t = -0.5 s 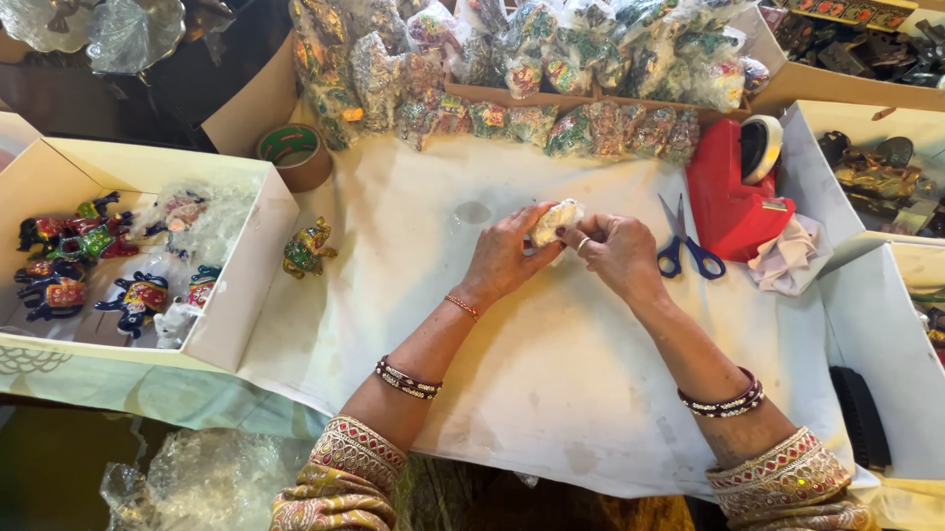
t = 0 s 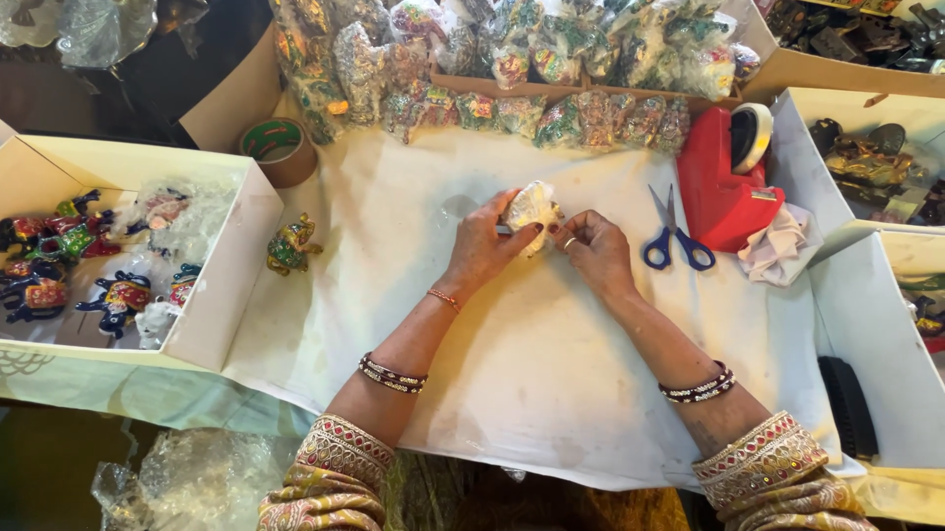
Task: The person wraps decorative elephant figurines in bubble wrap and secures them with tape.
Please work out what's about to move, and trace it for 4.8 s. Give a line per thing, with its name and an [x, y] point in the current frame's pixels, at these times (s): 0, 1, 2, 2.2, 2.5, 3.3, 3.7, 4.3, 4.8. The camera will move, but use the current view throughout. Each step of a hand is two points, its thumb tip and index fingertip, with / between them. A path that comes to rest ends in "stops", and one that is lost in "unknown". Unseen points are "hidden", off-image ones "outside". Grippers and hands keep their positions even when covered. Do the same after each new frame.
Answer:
bubble-wrapped white elephant figurine: [532, 214] [536, 217] [530, 220] [530, 222] [530, 227] [534, 213] [499, 192] [361, 114] [353, 86]
left hand: [538, 227]/[523, 191] [523, 209]/[512, 185] [515, 205]/[519, 191] [514, 206]/[520, 193] [505, 205]/[518, 200] [514, 219]/[509, 184] [489, 197]/[475, 176] [343, 123]/[326, 114] [316, 81]/[302, 78]
right hand: [552, 231]/[563, 236] [551, 249]/[555, 208] [569, 221]/[565, 219] [572, 218]/[567, 220] [569, 236]/[559, 224] [564, 223]/[564, 203] [565, 231]/[566, 207] [544, 252]/[540, 245] [548, 256]/[544, 250]

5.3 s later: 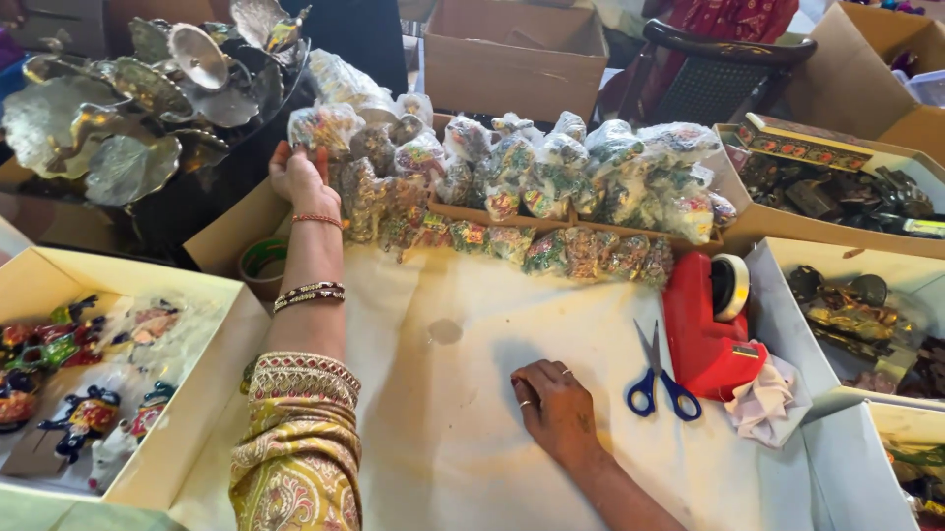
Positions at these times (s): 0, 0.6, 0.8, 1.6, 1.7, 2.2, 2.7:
bubble-wrapped white elephant figurine: [325, 131] [319, 165] [317, 165] [323, 154] stops
left hand: [301, 139]/[284, 139] [350, 212]/[317, 177] [340, 215]/[323, 188] [330, 177]/[317, 143] [331, 178]/[317, 144] [304, 159]/[292, 159] [324, 180]/[295, 154]

